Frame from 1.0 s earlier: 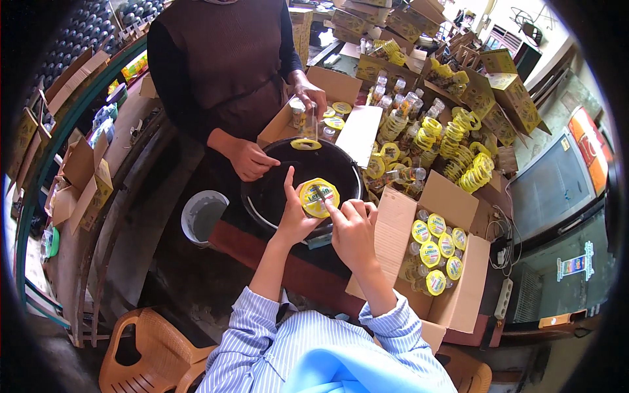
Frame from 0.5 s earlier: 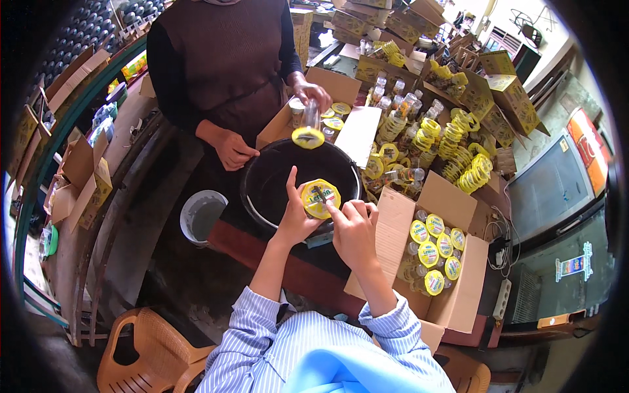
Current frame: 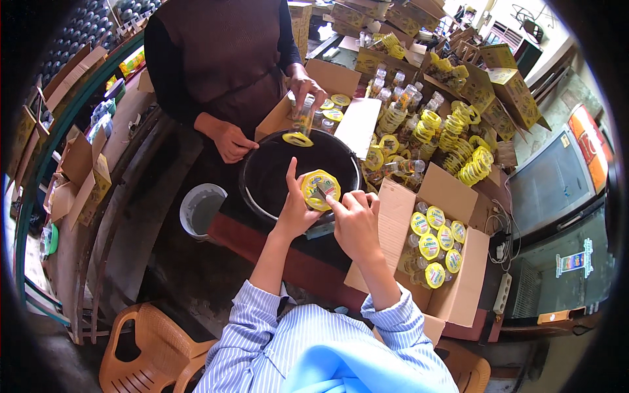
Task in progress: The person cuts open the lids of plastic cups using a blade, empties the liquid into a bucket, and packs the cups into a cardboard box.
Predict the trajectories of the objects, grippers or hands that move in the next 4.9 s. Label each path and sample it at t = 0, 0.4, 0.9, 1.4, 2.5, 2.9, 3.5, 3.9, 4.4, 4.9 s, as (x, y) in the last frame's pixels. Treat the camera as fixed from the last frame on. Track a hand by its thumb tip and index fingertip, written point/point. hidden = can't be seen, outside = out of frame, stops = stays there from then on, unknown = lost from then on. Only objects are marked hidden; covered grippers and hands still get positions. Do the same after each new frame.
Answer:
clear plastic cup with yellow lid: (318, 191) (311, 185) (299, 173) (285, 169) (281, 126) (289, 180) (293, 170) (302, 162) (307, 160) (287, 202)
flat metal blade: (322, 194) (322, 191) (432, 261) (433, 285) (431, 281) stops
left hand: (329, 204)/(295, 156) (327, 196)/(285, 155) (312, 176)/(297, 149) (301, 181)/(318, 169) (292, 135)/(326, 113) (292, 185)/(310, 174) (278, 184)/(296, 151) (296, 170)/(292, 144) (297, 180)/(296, 150) (289, 200)/(282, 180)
right hand: (339, 210)/(330, 195) (346, 207)/(335, 194) (431, 274)/(435, 265) (431, 292)/(437, 285) (426, 290)/(433, 283) stops

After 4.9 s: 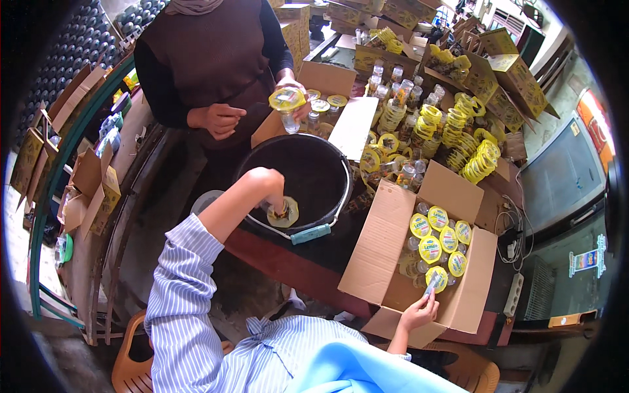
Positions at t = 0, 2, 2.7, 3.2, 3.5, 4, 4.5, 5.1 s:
clear plastic cup with yellow lid: (278, 209) (282, 197) (371, 169) hidden hidden hidden hidden hidden
flat metal blade: (432, 285) (431, 285) (426, 283) (442, 291) (455, 309) (472, 283) (392, 225) (317, 181)
clear plastic cup with yellow lid: (436, 279) (436, 279) (436, 279) (436, 279) (436, 284) (447, 274) (309, 201) (294, 204)
left hand: (279, 207)/(273, 188) (281, 207)/(267, 201) (380, 163)/(364, 156) (414, 271)/(431, 238) (422, 293)/(446, 262) (435, 289)/(452, 237) (328, 221)/(288, 160) (315, 219)/(279, 173)
right hand: (428, 294)/(435, 287) (426, 293)/(432, 287) (421, 295)/(427, 288) (434, 303)/(442, 297) (448, 319)/(456, 315) (459, 301)/(469, 293) (388, 248)/(395, 235) (329, 196)/(332, 180)

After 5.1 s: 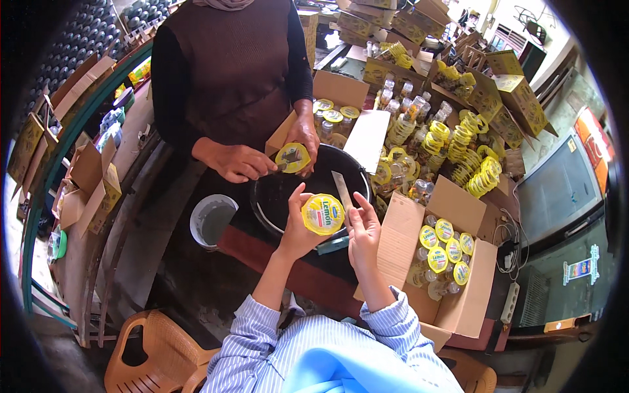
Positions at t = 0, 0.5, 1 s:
flat metal blade: (342, 192) (333, 185) (329, 201)
right hand: (353, 207)/(356, 191) (345, 197)/(350, 181) (345, 220)/(339, 205)

